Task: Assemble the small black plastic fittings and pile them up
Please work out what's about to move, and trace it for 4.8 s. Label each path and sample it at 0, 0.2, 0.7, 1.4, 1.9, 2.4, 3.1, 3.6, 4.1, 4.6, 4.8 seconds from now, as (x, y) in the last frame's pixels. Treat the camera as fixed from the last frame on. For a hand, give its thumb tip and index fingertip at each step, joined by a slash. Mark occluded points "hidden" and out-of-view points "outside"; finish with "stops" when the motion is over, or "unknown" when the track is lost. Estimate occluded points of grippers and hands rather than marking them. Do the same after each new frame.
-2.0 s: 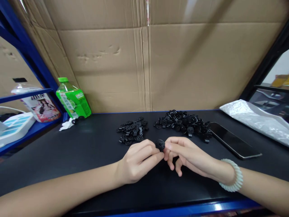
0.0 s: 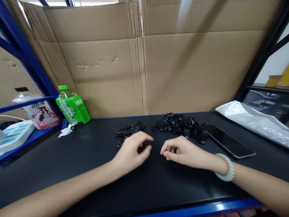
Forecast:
small black plastic fitting: hidden hidden (186, 130) (161, 152) (159, 157) (159, 156) hidden hidden hidden hidden hidden
small black plastic fitting: hidden hidden hidden hidden hidden hidden hidden (176, 132) (159, 142) (158, 152) (158, 157)
left hand: (148, 146)/(153, 142) (156, 165)/(163, 160) (155, 161)/(162, 153) (161, 158)/(159, 157) (159, 153)/(154, 160) (159, 153)/(157, 156) (132, 124)/(133, 123) (158, 170)/(166, 168) (159, 156)/(157, 144) (156, 151)/(155, 156) (157, 153)/(153, 162)
right hand: (165, 153)/(162, 157) (183, 130)/(181, 131) (187, 128)/(189, 131) (161, 152)/(159, 149) (159, 153)/(162, 157) (159, 152)/(164, 157) (168, 150)/(169, 153) (179, 131)/(177, 131) (161, 145)/(164, 140) (156, 161)/(162, 157) (158, 154)/(161, 159)

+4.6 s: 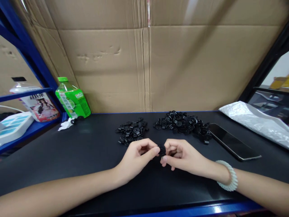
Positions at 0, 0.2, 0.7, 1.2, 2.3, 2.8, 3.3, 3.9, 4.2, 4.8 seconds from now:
small black plastic fitting: (162, 150) (162, 156) (164, 159) (160, 155) hidden hidden hidden hidden hidden hidden
small black plastic fitting: hidden hidden hidden hidden hidden (182, 125) (164, 147) (163, 159) (165, 157) (161, 154)
left hand: (161, 150)/(158, 154) (161, 152)/(157, 160) (163, 153)/(160, 161) (160, 150)/(162, 153) (157, 157)/(165, 156) (156, 160)/(165, 160) (161, 146)/(164, 144) (166, 148)/(165, 156) (165, 145)/(166, 159) (162, 149)/(162, 146)
right hand: (161, 160)/(166, 156) (163, 153)/(164, 157) (163, 156)/(170, 160) (163, 157)/(167, 161) (179, 134)/(175, 136) (184, 125)/(177, 121) (173, 144)/(168, 148) (173, 161)/(168, 162) (176, 160)/(169, 162) (162, 151)/(168, 159)

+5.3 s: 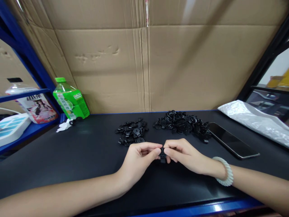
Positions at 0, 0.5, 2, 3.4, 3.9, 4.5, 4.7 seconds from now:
small black plastic fitting: (163, 154) (144, 128) hidden hidden hidden hidden hidden
small black plastic fitting: hidden hidden (140, 116) (165, 150) (127, 121) (130, 121) hidden
left hand: (162, 150)/(163, 148) (144, 125)/(145, 124) (143, 114)/(143, 115) (166, 149)/(165, 148) (129, 120)/(129, 119) (132, 117)/(132, 114) (132, 117)/(132, 116)
right hand: (164, 150)/(168, 162) (163, 154)/(164, 161) (167, 158)/(166, 165) (166, 149)/(169, 153) (165, 150)/(164, 157) (165, 154)/(165, 161) (165, 154)/(165, 162)

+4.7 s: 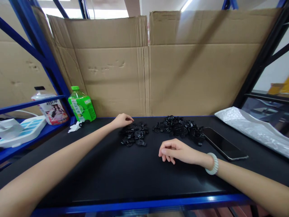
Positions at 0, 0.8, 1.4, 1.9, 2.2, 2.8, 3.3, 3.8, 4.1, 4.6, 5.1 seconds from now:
small black plastic fitting: hidden (166, 128) (173, 130) (160, 146) (159, 153) (159, 153) (154, 147) hidden hidden hidden hidden
small black plastic fitting: hidden hidden hidden hidden hidden hidden hidden hidden hidden (173, 130) (157, 147)
left hand: (134, 121)/(134, 120) (157, 160)/(165, 157) (159, 158)/(163, 155) (164, 155)/(161, 154) (161, 150)/(162, 159) (160, 148)/(157, 161) (154, 142)/(155, 143) (148, 144)/(154, 139) (153, 158)/(160, 154) (155, 153)/(159, 151) (156, 143)/(158, 146)
right hand: (160, 151)/(161, 159) (169, 129)/(165, 129) (173, 126)/(175, 129) (163, 143)/(162, 146) (158, 147)/(159, 147) (159, 151)/(163, 153) (158, 150)/(160, 154) (172, 134)/(172, 136) (174, 144)/(177, 141) (174, 127)/(176, 130) (163, 144)/(161, 146)

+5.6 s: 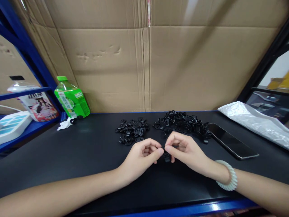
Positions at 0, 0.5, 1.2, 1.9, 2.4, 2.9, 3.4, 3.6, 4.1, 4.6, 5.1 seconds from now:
small black plastic fitting: hidden hidden hidden (170, 133) (164, 152) (162, 155) (164, 159) (164, 159) (133, 122) hidden hidden
left hand: (165, 151)/(163, 150) (164, 151)/(161, 157) (140, 128)/(144, 122) (159, 166)/(167, 164) (166, 161)/(163, 156) (163, 152)/(158, 157) (165, 153)/(159, 159) (164, 153)/(159, 159) (135, 119)/(135, 121) (149, 140)/(153, 137) (164, 153)/(162, 148)
right hand: (164, 148)/(168, 149) (163, 150)/(165, 147) (175, 135)/(172, 136) (177, 133)/(174, 133) (166, 150)/(164, 149) (165, 147)/(162, 151) (161, 151)/(167, 159) (161, 150)/(169, 159) (171, 137)/(170, 144) (171, 140)/(164, 138) (169, 142)/(168, 142)

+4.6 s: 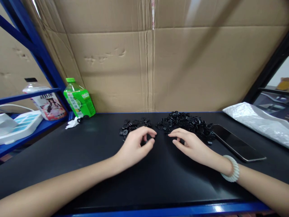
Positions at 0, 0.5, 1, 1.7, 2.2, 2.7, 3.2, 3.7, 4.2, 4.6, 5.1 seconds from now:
small black plastic fitting: hidden (167, 144) (168, 152) (167, 153) (141, 123) hidden hidden hidden hidden hidden hidden
small black plastic fitting: hidden hidden hidden hidden hidden hidden (169, 135) (165, 150) (163, 152) stops
left hand: (153, 140)/(156, 136) (167, 152)/(165, 148) (170, 153)/(166, 151) (168, 150)/(165, 153) (141, 120)/(142, 123) (153, 143)/(159, 134) (161, 143)/(163, 144) (163, 147)/(163, 153) (161, 148)/(162, 155) (160, 147)/(161, 156) (161, 147)/(162, 151)
right hand: (174, 140)/(167, 138) (172, 142)/(171, 141) (166, 147)/(171, 148) (166, 148)/(169, 152) (168, 144)/(168, 150) (168, 137)/(163, 130) (169, 132)/(170, 127) (164, 145)/(167, 145) (162, 146)/(167, 154) stops

